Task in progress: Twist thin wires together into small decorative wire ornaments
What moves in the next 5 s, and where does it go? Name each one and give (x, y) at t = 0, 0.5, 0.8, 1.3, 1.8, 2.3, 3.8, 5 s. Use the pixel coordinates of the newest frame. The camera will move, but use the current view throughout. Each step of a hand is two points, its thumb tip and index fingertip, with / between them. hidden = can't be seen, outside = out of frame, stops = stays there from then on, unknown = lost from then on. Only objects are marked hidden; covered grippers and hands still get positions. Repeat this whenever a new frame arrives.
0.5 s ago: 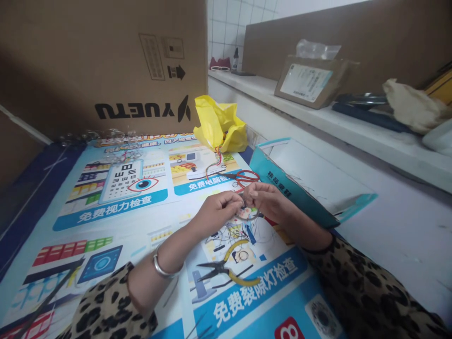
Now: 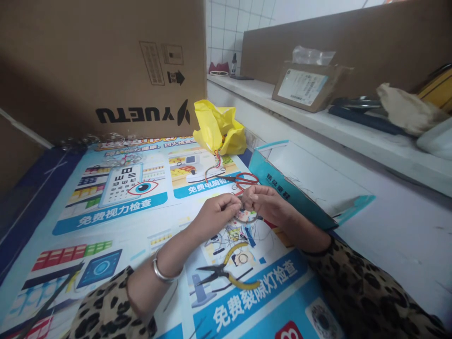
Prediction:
coil of thin silver wire: (246, 210) (245, 210) (246, 210) (245, 210) (244, 212) (244, 213) (234, 226) (234, 226)
short piece of thin silver wire: hidden hidden hidden hidden hidden hidden (140, 262) (126, 274)
left hand: (241, 206)/(241, 211) (239, 206)/(240, 212) (237, 207)/(238, 212) (237, 205)/(237, 209) (240, 206)/(239, 213) (244, 208)/(247, 208) (117, 258)/(132, 252) (87, 274)/(106, 271)
right hand: (250, 198)/(252, 204) (248, 199)/(250, 204) (247, 200)/(249, 203) (243, 201)/(240, 201) (242, 203)/(241, 204) (248, 198)/(248, 201) (164, 234)/(158, 237) (151, 256)/(144, 250)

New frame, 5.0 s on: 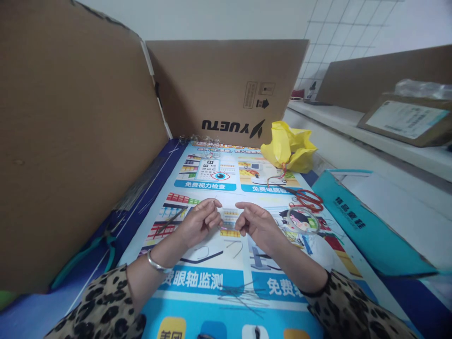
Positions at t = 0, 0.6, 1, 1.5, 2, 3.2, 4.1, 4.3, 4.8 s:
yellow-handled needle-nose pliers: (268, 256) (268, 256) (268, 256) (268, 256) (268, 256) (268, 256) (268, 256) (268, 256) (278, 244)
short piece of thin silver wire: (230, 214) (229, 214) (230, 213) (229, 213) (238, 218) (241, 215) (236, 213) stops
left hand: (216, 203)/(219, 207) (217, 205)/(222, 209) (216, 205)/(222, 209) (218, 205)/(224, 209) (230, 220)/(237, 225) (230, 218)/(235, 222) (230, 219)/(232, 218) (230, 220)/(233, 219) (230, 222)/(235, 222)
right hand: (246, 209)/(237, 207) (245, 210)/(241, 208) (244, 208)/(245, 211) (243, 208)/(244, 210) (244, 207)/(244, 206) (254, 200)/(254, 194) (294, 237)/(291, 241) (291, 254)/(284, 257) (282, 252)/(274, 250)

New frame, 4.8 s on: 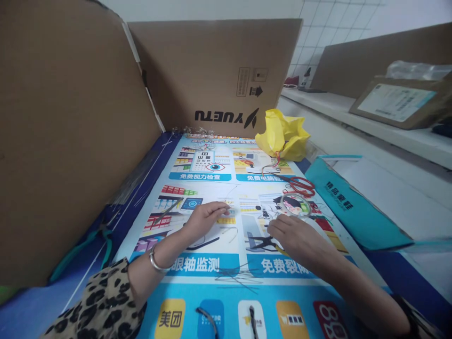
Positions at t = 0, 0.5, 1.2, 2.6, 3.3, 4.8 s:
yellow-handled needle-nose pliers: (273, 229) (261, 227) (262, 228) (242, 211) stops
right hand: (276, 235)/(269, 234) (271, 231)/(264, 224) (267, 234)/(263, 226) (242, 217)/(245, 216) stops

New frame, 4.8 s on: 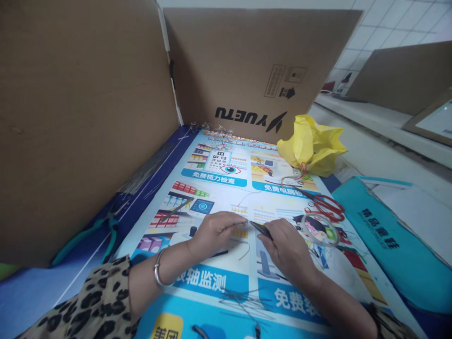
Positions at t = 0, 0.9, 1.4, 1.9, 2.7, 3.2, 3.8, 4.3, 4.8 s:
yellow-handled needle-nose pliers: (266, 232) (264, 253) (266, 244) (268, 271) (272, 227) (269, 229) (268, 229) (271, 226) (267, 229)
short piece of thin silver wire: (248, 218) (247, 236) (249, 230) (239, 209) (237, 208) (222, 201) (221, 199) (229, 202) (243, 218)
left hand: (235, 224)/(248, 222) (241, 240)/(251, 235) (244, 237)/(256, 231) (237, 212)/(244, 205) (232, 207)/(232, 214) (216, 195)/(217, 199) (215, 193)/(215, 199) (223, 199)/(224, 204) (236, 218)/(238, 224)
right hand: (260, 235)/(262, 231) (261, 260)/(266, 275) (262, 250)/(271, 264) (270, 279)/(274, 295) (265, 232)/(266, 235) (264, 230)/(266, 233) (262, 230)/(263, 236) (266, 229)/(269, 232) (263, 234)/(272, 234)

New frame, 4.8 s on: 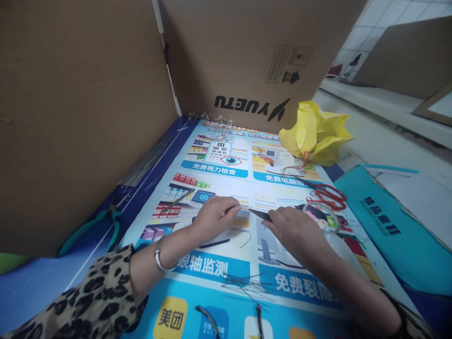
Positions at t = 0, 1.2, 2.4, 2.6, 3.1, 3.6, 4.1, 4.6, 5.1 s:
yellow-handled needle-nose pliers: (268, 218) (269, 221) (266, 225) (267, 225) (263, 227) (263, 227) (264, 228) (268, 221) (269, 221)
left hand: (238, 208)/(240, 214) (239, 207)/(241, 214) (239, 208)/(243, 216) (239, 208)/(243, 215) (243, 213)/(247, 214) (245, 214)/(249, 213) (243, 213)/(249, 214) (243, 214)/(240, 224) (247, 216)/(244, 227)
right hand: (264, 223)/(273, 222) (264, 224)/(269, 225) (262, 229)/(272, 242) (260, 229)/(273, 241) (259, 231)/(264, 243) (259, 233)/(259, 247) (259, 232)/(269, 244) (265, 225)/(272, 225) (267, 223)/(274, 225)

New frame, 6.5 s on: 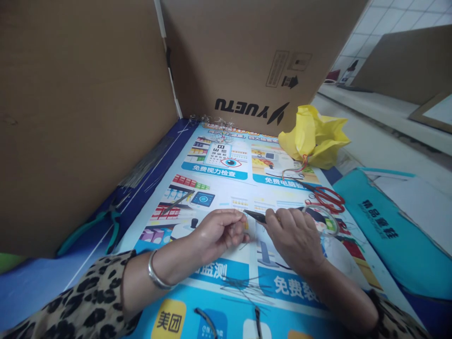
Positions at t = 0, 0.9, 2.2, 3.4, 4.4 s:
right hand: (269, 220)/(268, 213) (267, 222)/(269, 217) (266, 222)/(268, 216) (271, 223)/(266, 212) (264, 230)/(264, 227)

